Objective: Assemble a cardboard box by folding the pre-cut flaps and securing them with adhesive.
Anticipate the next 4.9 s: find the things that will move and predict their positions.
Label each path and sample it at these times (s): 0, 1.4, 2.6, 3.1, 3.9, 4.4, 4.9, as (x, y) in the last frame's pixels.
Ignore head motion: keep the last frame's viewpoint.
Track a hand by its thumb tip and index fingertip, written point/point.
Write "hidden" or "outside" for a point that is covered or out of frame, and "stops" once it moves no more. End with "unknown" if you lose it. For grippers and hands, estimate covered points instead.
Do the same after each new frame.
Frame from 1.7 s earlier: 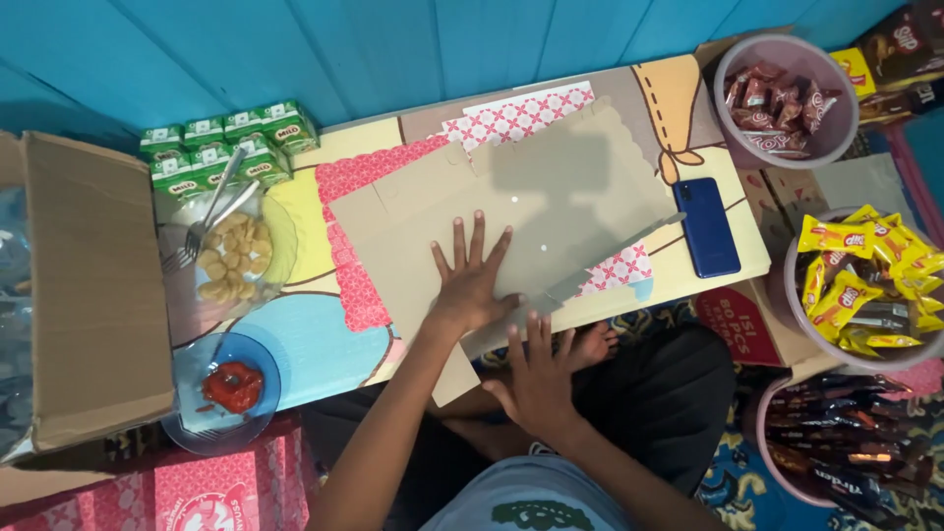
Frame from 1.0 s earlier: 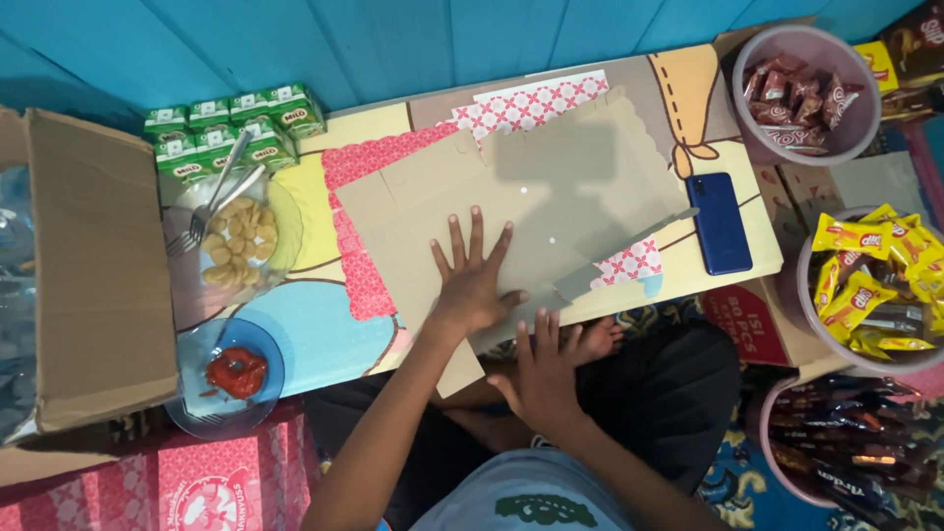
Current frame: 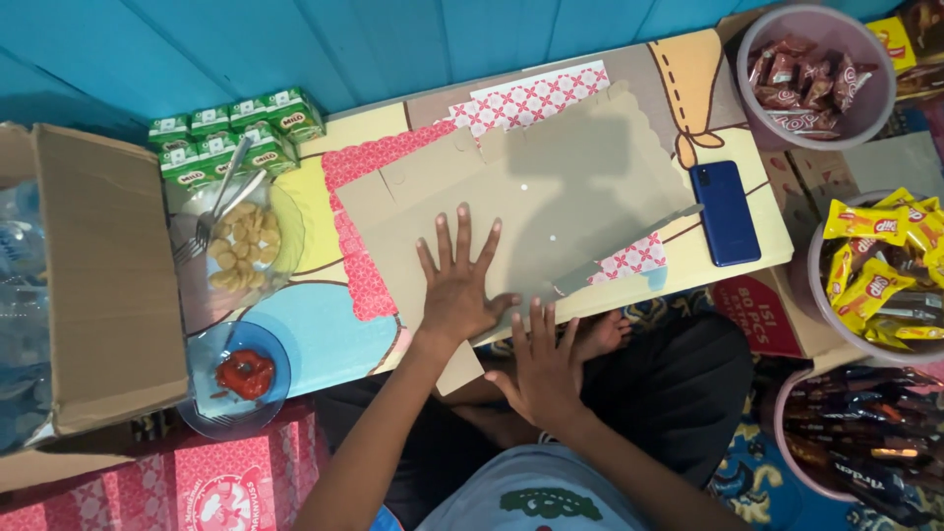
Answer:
left hand: (523, 299)/(500, 225) (512, 298)/(491, 230) (495, 309)/(486, 237) (495, 311)/(484, 236) (487, 317)/(464, 243) (477, 321)/(462, 243) (470, 323)/(460, 241)
right hand: (483, 375)/(515, 313) (482, 385)/(506, 333) (480, 377)/(498, 316) (483, 388)/(506, 333) (478, 385)/(500, 325) (486, 391)/(506, 333) (484, 395)/(511, 340)

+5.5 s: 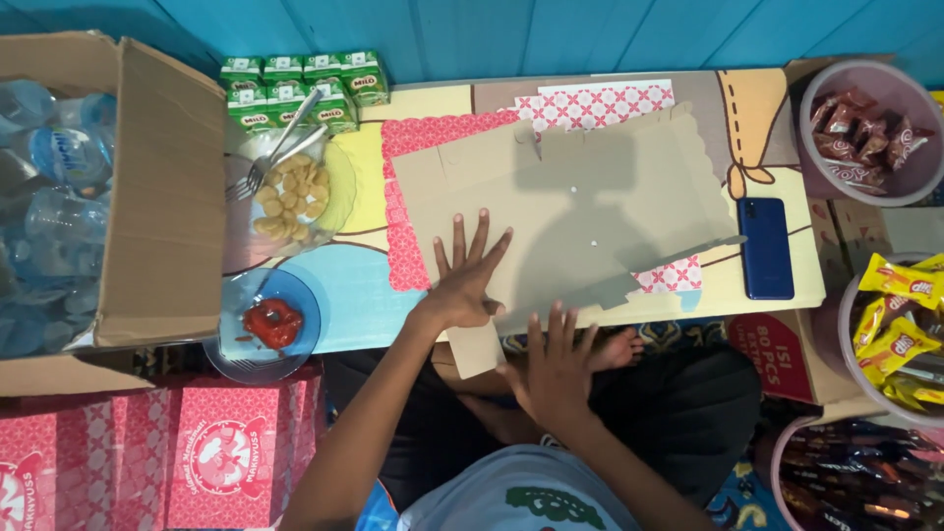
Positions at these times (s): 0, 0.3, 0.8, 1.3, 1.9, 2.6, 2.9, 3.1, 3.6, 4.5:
flat cardboard box blank: (558, 229) (557, 229) (558, 229) (559, 231) (556, 247) (548, 250) (547, 248) (550, 245) (544, 239) (545, 236)
left hand: (497, 311)/(508, 229) (494, 310)/(509, 230) (495, 314)/(510, 233) (491, 311)/(513, 233) (542, 344)/(520, 274) (571, 362)/(566, 313) (605, 284)/(608, 238) (608, 281)/(611, 234) (607, 280)/(611, 235) (612, 288)/(611, 245)
right hand: (500, 364)/(533, 313) (501, 381)/(537, 333) (500, 381)/(535, 328) (496, 346)/(529, 289) (569, 358)/(619, 321) (651, 298)/(656, 243) (653, 296)/(666, 248) (658, 294)/(669, 249) (646, 303)/(656, 265) (644, 302)/(660, 265)

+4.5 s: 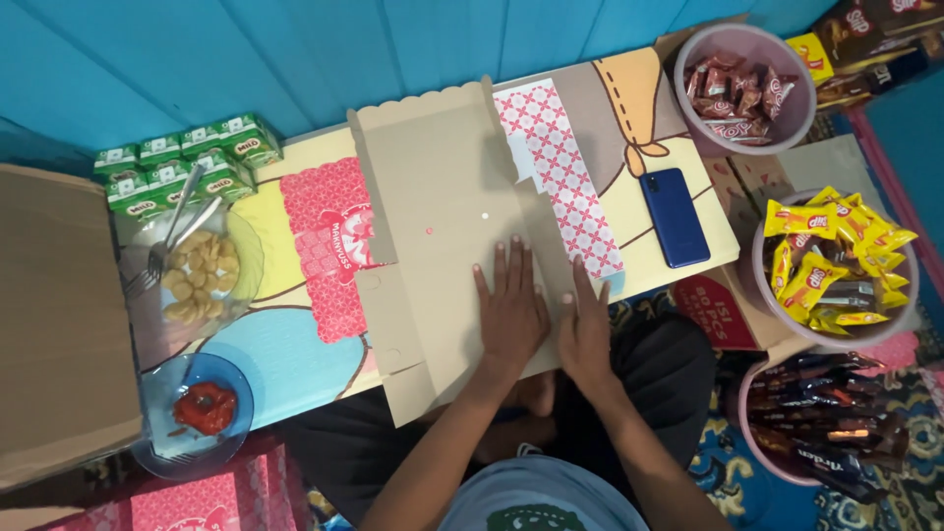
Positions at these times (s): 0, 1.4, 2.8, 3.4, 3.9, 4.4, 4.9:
flat cardboard box blank: (462, 257) (466, 248) (469, 283) (460, 283) stops
left hand: (539, 290)/(529, 249) (546, 291)/(531, 247) (535, 289)/(523, 249) (521, 271)/(514, 236) (516, 270)/(518, 236) (526, 273)/(527, 231) (539, 272)/(532, 235)
right hand: (567, 298)/(573, 259) (578, 275)/(582, 244) (559, 209)/(548, 184) (517, 220)/(513, 211) (527, 232)/(518, 226) (534, 236)/(526, 231) (557, 224)/(550, 221)

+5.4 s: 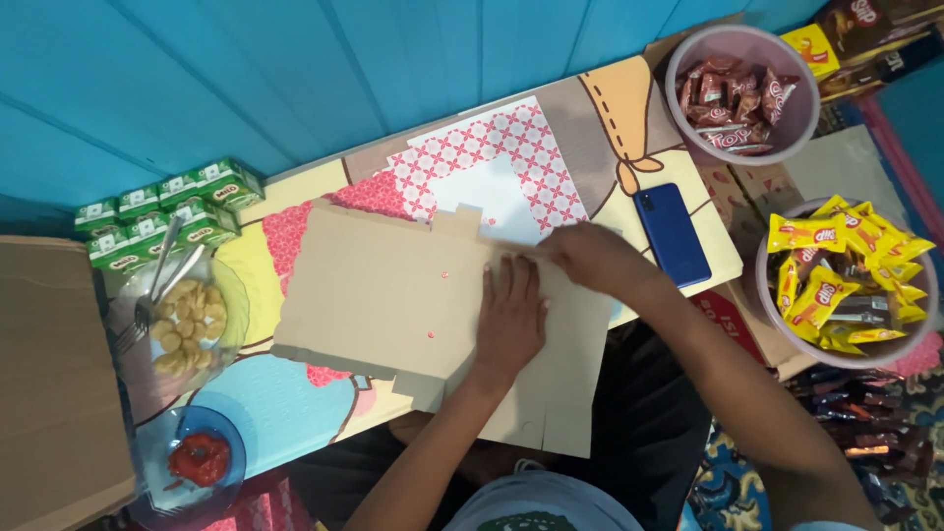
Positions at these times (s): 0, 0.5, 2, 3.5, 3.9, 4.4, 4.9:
flat cardboard box blank: (453, 314) (453, 313) (454, 313) (504, 328) (501, 309) (461, 316) (448, 303)
left hand: (546, 301)/(532, 264) (557, 301)/(543, 266) (576, 307)/(564, 273) (492, 429)/(496, 379) (492, 411)/(481, 363) (479, 449)/(462, 413) (417, 390)/(417, 362)
right hand: (550, 257)/(542, 255) (559, 263)/(550, 264) (576, 253)/(562, 250) (619, 329)/(611, 287) (584, 369)/(576, 347) (493, 411)/(496, 383) (499, 420)/(497, 384)

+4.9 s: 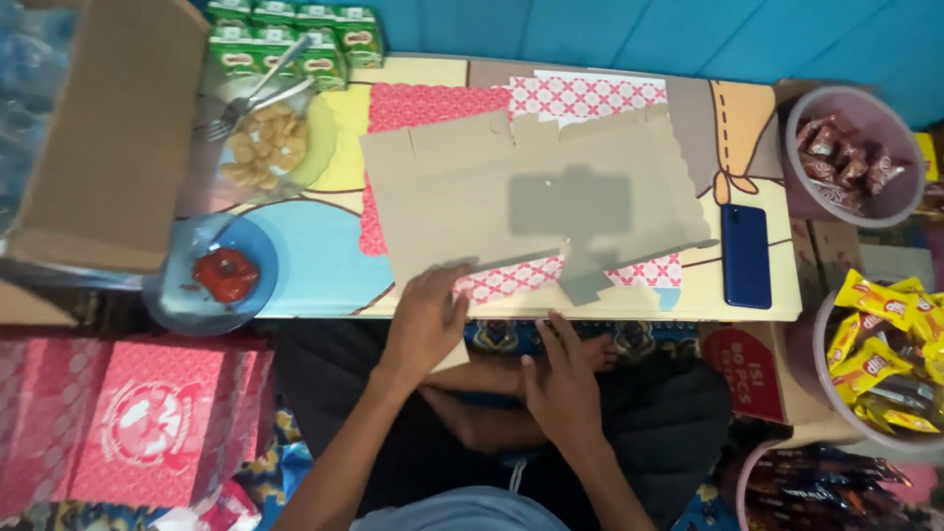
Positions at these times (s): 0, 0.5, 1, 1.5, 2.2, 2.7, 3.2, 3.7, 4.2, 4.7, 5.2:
flat cardboard box blank: (531, 218) (525, 196) stops
left hand: (466, 291)/(476, 265) (471, 279)/(477, 245) (476, 270)/(481, 239) (479, 269)/(481, 235) (480, 272)/(480, 237) (478, 271)/(480, 235) (479, 269)/(481, 233) (477, 271)/(480, 235) (477, 269)/(480, 235) (477, 271)/(480, 236) (479, 273)/(481, 246)
right hand: (526, 358)/(538, 321) (515, 317)/(534, 277) (503, 314)/(532, 273) (503, 313)/(525, 279) (510, 310)/(535, 272) (510, 305)/(532, 275) (502, 311)/(520, 279) (497, 311)/(512, 280) (492, 309)/(510, 283) (487, 315)/(501, 286) (744, 252)/(784, 240)

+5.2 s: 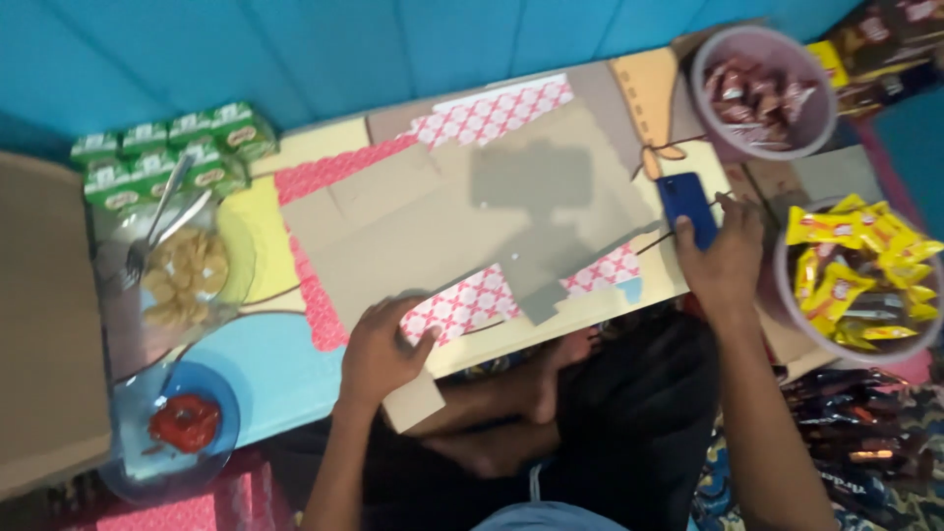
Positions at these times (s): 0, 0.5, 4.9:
flat cardboard box blank: (460, 236) (470, 240) (544, 259)
blue smartphone: (689, 211) (696, 217) outside
left hand: (434, 329)/(428, 301) (431, 317)/(431, 290) outside

